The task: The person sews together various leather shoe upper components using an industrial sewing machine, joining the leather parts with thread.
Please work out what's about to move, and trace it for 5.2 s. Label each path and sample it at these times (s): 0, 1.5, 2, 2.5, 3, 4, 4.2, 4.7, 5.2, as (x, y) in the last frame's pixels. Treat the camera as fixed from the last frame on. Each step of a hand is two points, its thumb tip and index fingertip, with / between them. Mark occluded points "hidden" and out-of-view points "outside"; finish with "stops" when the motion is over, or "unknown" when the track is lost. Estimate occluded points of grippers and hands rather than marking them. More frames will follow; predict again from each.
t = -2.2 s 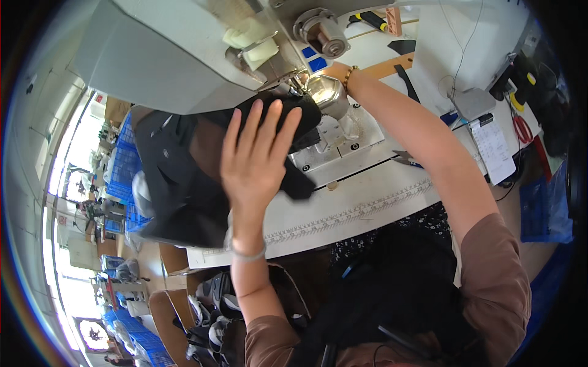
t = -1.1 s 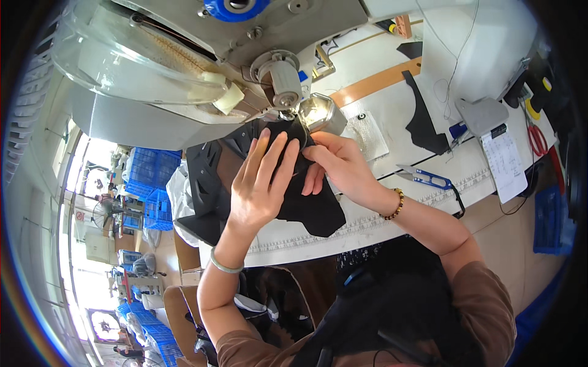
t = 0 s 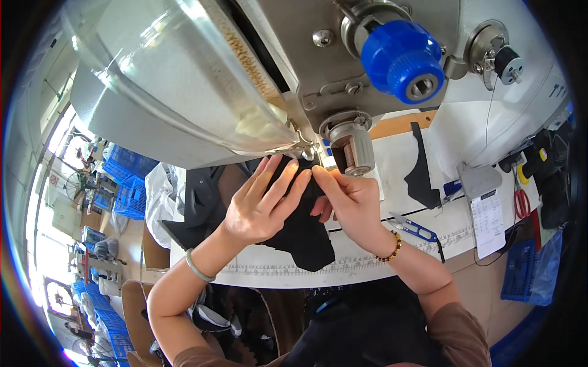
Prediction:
brown and black leather shoe upper: (255, 206) (280, 269) (288, 262) (287, 264) (292, 262) (296, 263) (295, 262) (295, 263) (287, 251)
left hand: (287, 197)/(302, 175) (301, 211)/(307, 173) (315, 206)/(288, 152) (301, 201)/(283, 151) (305, 193)/(278, 147) (307, 221)/(269, 152) (307, 220)/(270, 149) (309, 220)/(279, 155) (301, 191)/(280, 153)
right hand: (318, 175)/(314, 195) (334, 188)/(312, 195) (326, 179)/(325, 191) (319, 189)/(326, 205) (319, 180)/(326, 196) (334, 197)/(328, 201) (331, 199)/(327, 203) (327, 206)/(334, 210) (318, 180)/(327, 184)

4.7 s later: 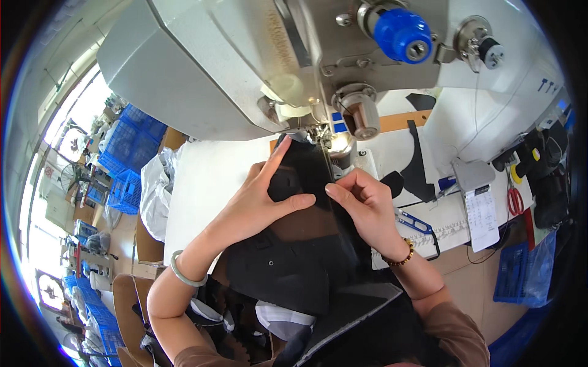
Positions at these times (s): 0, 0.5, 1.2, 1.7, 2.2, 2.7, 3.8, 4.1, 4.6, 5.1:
brown and black leather shoe upper: (296, 246) (288, 234) (279, 228) (301, 224) (280, 250) (300, 243) (301, 240) (360, 235) (367, 229) (323, 238)
left hand: (311, 202)/(283, 140) (304, 174)/(282, 140) (302, 157)/(294, 151) (284, 168)/(274, 153) (282, 265)/(263, 195) (272, 295)/(294, 218) (280, 250)/(283, 224) (332, 251)/(335, 220) (341, 245)/(345, 213) (302, 241)/(302, 209)
right hand: (329, 188)/(336, 194) (322, 163)/(329, 168) (335, 184)/(341, 178) (380, 189)/(377, 176) (315, 197)/(329, 185) (345, 175)/(352, 178) (336, 150)/(348, 159) (344, 140)/(360, 147) (343, 131)/(358, 137) (345, 141)/(361, 145)

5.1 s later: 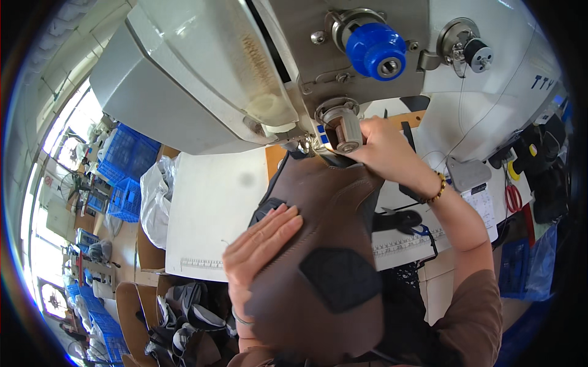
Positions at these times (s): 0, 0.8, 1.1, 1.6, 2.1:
brown and black leather shoe upper: (317, 246) (275, 235) (268, 234) (267, 233) (264, 228)
left hand: (296, 250)/(295, 218) (254, 240)/(260, 201) (255, 232)/(256, 194) (259, 229)/(251, 191) (249, 224)/(253, 184)
right hand: (337, 149)/(354, 152) (338, 150)/(345, 143) stops

